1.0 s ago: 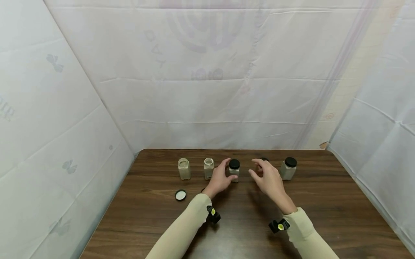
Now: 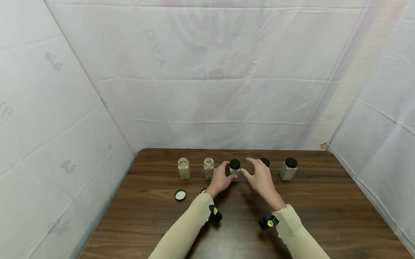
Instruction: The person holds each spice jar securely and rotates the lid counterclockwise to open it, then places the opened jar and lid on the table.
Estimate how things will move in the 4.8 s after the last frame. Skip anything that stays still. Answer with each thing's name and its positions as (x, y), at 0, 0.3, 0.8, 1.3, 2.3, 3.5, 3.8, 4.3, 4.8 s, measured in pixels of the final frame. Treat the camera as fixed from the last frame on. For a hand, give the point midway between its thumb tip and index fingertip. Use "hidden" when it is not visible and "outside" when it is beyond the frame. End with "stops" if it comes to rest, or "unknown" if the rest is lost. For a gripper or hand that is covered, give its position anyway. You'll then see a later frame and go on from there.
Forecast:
right hand: (239, 165) (235, 163) (231, 162) stops

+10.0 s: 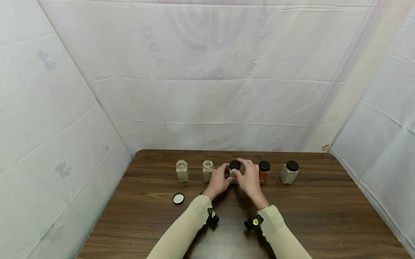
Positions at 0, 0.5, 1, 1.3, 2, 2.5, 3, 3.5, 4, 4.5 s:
black lid of the pale spice jar: (235, 165) (235, 166) (234, 166) (235, 165) (235, 165) (235, 164) (237, 163) (238, 162) (241, 162) (244, 164)

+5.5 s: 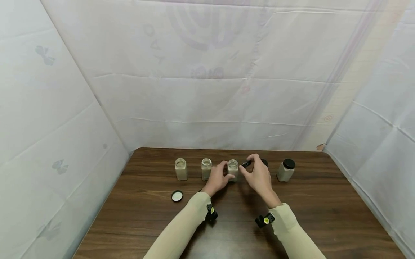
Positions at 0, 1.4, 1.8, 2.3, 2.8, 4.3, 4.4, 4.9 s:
black lid of the pale spice jar: (246, 164) (245, 173) (245, 175) (241, 182) (236, 190) (232, 195) stops
right hand: (238, 163) (239, 173) (239, 176) (236, 182) (230, 190) (226, 196) (226, 194) (230, 187)

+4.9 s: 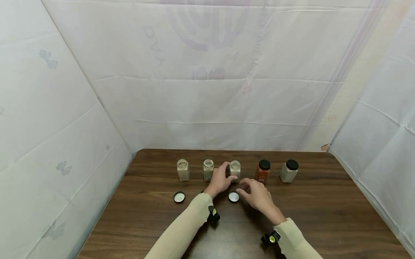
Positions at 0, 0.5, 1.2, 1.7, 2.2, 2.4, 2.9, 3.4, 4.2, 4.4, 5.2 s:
left hand: (230, 170) (230, 168) (231, 166) (234, 164) (241, 164) (246, 165) (250, 170) (253, 172) (256, 170) stops
right hand: (232, 188) (238, 182) (243, 177) (251, 173) (264, 169) (267, 168) stops

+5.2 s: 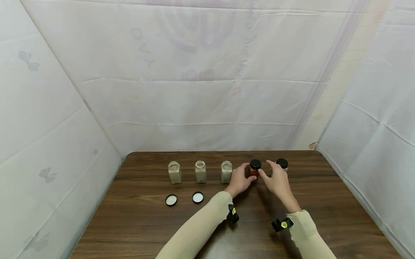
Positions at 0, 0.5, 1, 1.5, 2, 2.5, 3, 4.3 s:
right hand: (259, 166) (255, 164) (251, 164) (250, 164) (250, 164) stops

